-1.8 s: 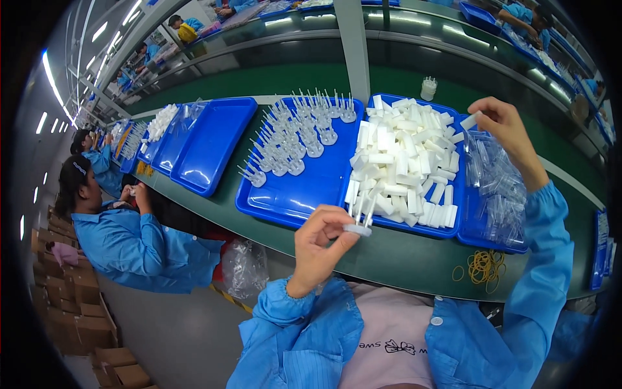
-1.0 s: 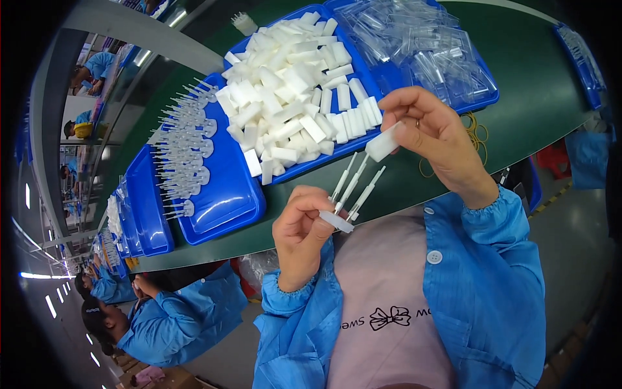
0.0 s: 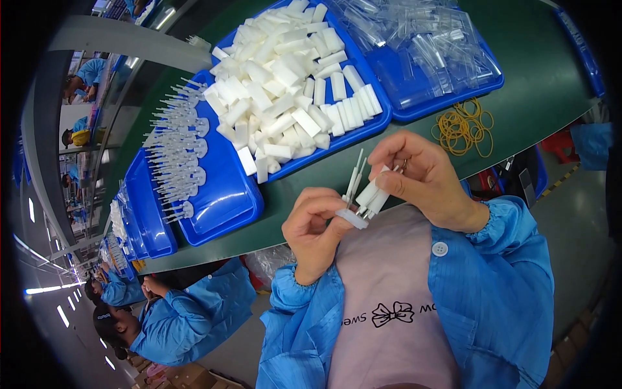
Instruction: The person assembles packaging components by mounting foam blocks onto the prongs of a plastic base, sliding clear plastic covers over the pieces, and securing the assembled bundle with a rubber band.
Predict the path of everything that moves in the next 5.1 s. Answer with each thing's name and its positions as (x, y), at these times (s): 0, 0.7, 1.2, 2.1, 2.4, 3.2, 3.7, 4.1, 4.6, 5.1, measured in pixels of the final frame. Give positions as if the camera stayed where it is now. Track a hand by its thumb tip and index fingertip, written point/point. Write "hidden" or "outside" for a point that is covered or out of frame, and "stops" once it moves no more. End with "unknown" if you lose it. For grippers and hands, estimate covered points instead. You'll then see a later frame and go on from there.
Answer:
pronged plastic base: (352, 218) (358, 217) (341, 195) (358, 205) (360, 201) (350, 185) (360, 205) (353, 196) (359, 192) (346, 187)
white foam block: (374, 193) (373, 200) (350, 169) (375, 181) (380, 183) (365, 171) (380, 180) (369, 178) (381, 167) (361, 169)
white foam block: (371, 99) (371, 99) (371, 106) (379, 139) (367, 178) (359, 162) (370, 177) (362, 174) (372, 165) (357, 163)
white foam block: (363, 104) (363, 104) (363, 104) (363, 104) (363, 104) (361, 102) (364, 115) (372, 135) (358, 162) (351, 161)
left hand: (356, 217)/(344, 204) (358, 219)/(348, 199) (339, 200)/(328, 182) (350, 203)/(349, 192) (360, 202)/(337, 177) (345, 191)/(338, 174) (349, 206)/(343, 193) (349, 200)/(350, 187) (357, 196)/(347, 178) (340, 190)/(338, 175)
right hand: (381, 181)/(374, 162) (381, 198)/(367, 192) (376, 102)/(376, 86) (380, 114)/(369, 120) (365, 162)/(369, 151) (366, 110)/(361, 94) (378, 107)/(348, 93) (371, 120)/(354, 106) (364, 137)/(356, 125) (360, 92)/(340, 68)

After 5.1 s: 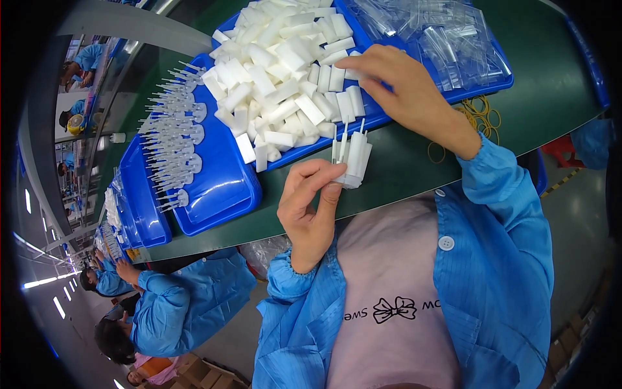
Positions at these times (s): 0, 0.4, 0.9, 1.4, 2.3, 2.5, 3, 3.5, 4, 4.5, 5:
pronged plastic base: (347, 180) (352, 181) (358, 183) (361, 188) (370, 192) (374, 188) (354, 176) (369, 193) (371, 192) (374, 196) (379, 202)
white foam block: (363, 161) (369, 162) (378, 163) (357, 159) (361, 158) (354, 155) (339, 148) (353, 154) (358, 154) (355, 155) (359, 161)
white foam block: (359, 156) (365, 156) (373, 157) hidden hidden hidden hidden hidden hidden hidden hidden
white foam block: (354, 154) (360, 154) (368, 155) (381, 166) (391, 177) (393, 175) (369, 156) (388, 167) (389, 168) (391, 171) (397, 176)
white foam block: (354, 74) (368, 87) (367, 109) (384, 122) (381, 171) (382, 163) (361, 152) (378, 165) (381, 166) (385, 170) (391, 176)
white foam block: (356, 100) (356, 100) (356, 100) (356, 100) (356, 100) (356, 100) (355, 99) (376, 94) (370, 114) (374, 118) (377, 125)
right hand: (364, 81)/(345, 56) (378, 85)/(357, 64) (374, 101)/(355, 94) (380, 128)/(372, 103) (386, 160)/(383, 153) (386, 157)/(381, 149) (354, 111)/(349, 88) (374, 92)/(352, 68) (379, 122)/(342, 93) (378, 102)/(358, 65) (391, 108)/(373, 99)

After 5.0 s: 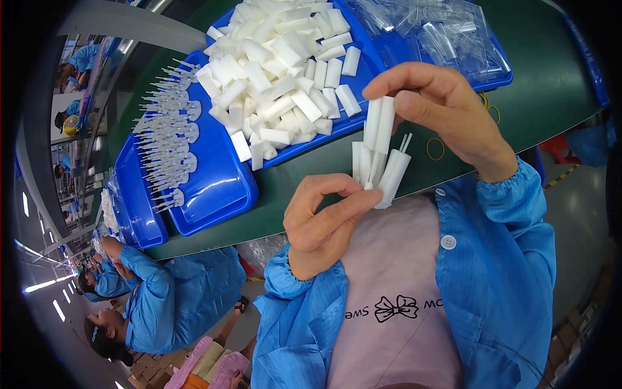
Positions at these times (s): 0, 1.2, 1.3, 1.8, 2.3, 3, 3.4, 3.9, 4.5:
pronged plastic base: (379, 201) (378, 204) (375, 202) (377, 202) (372, 186) (339, 180) (347, 175) (348, 178) (347, 190)
white foam block: (379, 124) (387, 184) (387, 185) hidden hidden hidden hidden hidden hidden
clear plastic cover: hidden hidden hidden hidden hidden hidden (437, 41) (429, 58) (410, 139)
left hand: (360, 212)/(371, 190) (385, 218)/(357, 161) (389, 235)/(359, 148) (366, 175)/(364, 138) (394, 202)/(375, 138) (361, 190)/(345, 134) (355, 169)/(347, 127) (361, 174)/(346, 126) (380, 192)/(350, 134)
right hand: (392, 105)/(373, 96) (406, 179)/(396, 166) (404, 188)/(396, 175) (387, 194)/(376, 180) (397, 185)/(386, 160) (442, 62)/(446, 48) (430, 60)/(430, 38) (430, 79)/(423, 52) (413, 154)/(424, 96)

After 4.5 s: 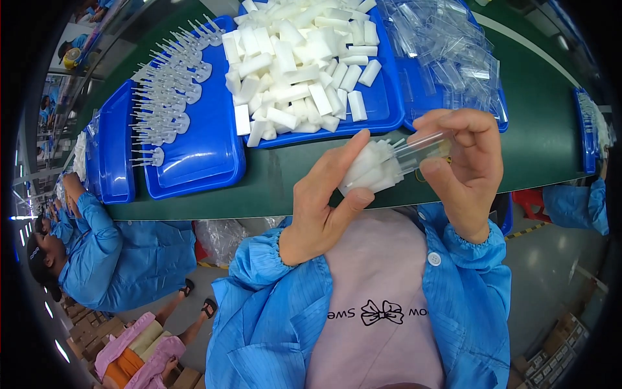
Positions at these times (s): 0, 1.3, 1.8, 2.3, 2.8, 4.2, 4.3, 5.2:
pronged plastic base: (347, 185) (350, 170) (356, 166) (370, 182) (348, 167) (355, 187) (353, 183) (338, 164)
clear plastic cover: (420, 151) (404, 160) (416, 160) (403, 189) (389, 168) (392, 183) (391, 183) (383, 162)
left hand: (377, 193)/(363, 133) (375, 183)/(370, 136) (356, 174)/(346, 126) (378, 203)/(366, 159) (353, 181)/(333, 123) (365, 208)/(358, 177) (361, 203)/(349, 172) (347, 181)/(325, 132)
right hand: (418, 164)/(441, 118) (408, 168)/(417, 148) (426, 167)/(436, 145) (415, 199)/(428, 176) (451, 135)/(448, 104) (414, 169)/(403, 147) (420, 156)/(407, 133) (446, 101)/(443, 70)

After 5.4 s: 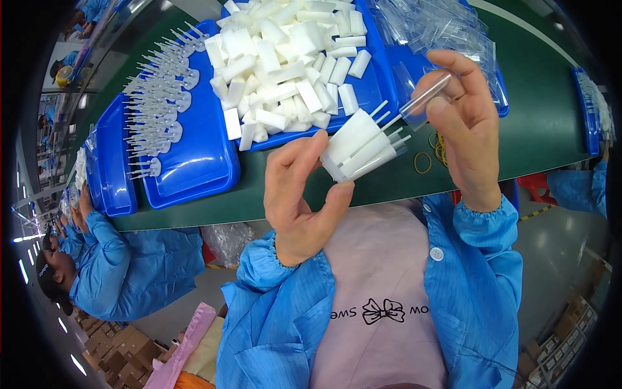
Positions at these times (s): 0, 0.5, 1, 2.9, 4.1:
pronged plastic base: (334, 169) (342, 177) (354, 184) (357, 172) (343, 161)
clear plastic cover: (379, 159) (377, 163) (390, 172) hidden hidden
clear plastic cover: (425, 98) (408, 115) (407, 124) (389, 169) (378, 155)
left hand: (346, 183)/(320, 135) (351, 186)/(336, 143) (361, 195)/(364, 156) (362, 186)/(352, 150) (347, 180)/(337, 136)
right hand: (428, 106)/(428, 58) (407, 126)/(410, 77) (405, 143)/(414, 91) (406, 175)/(420, 150) (433, 105)/(424, 89)

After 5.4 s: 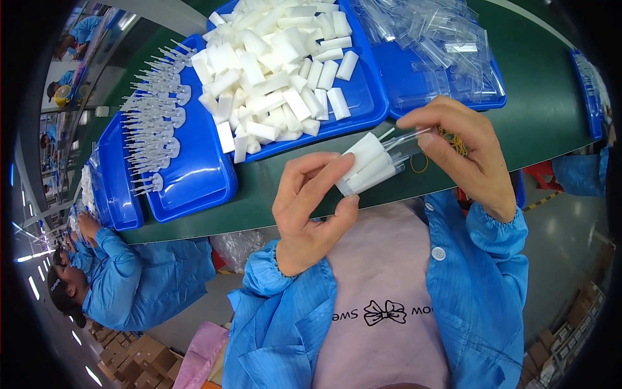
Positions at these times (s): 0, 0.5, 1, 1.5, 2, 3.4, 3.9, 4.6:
pronged plastic base: (345, 185) (349, 194) (335, 166) (356, 186) (334, 175) (332, 177) (330, 180) (336, 195)
clear plastic cover: (381, 173) (389, 184) hidden hidden hidden hidden hidden hidden
clear plastic cover: (406, 142) (410, 159) (403, 155) (389, 184) (363, 184) (372, 168) (374, 176) (377, 190)
left hand: (347, 197)/(347, 159) (353, 208)/(364, 177) (344, 189)/(321, 145) (367, 214)/(347, 172) (343, 191)/(339, 148) (350, 192)/(334, 150) (337, 191)/(336, 146) (355, 214)/(343, 166)
right hand: (424, 139)/(414, 129) (418, 158)/(410, 140) (415, 157)/(428, 136) (405, 202)/(422, 177) (390, 194)/(394, 175) (424, 143)/(426, 115) (434, 147)/(439, 132) (421, 161)/(425, 143)

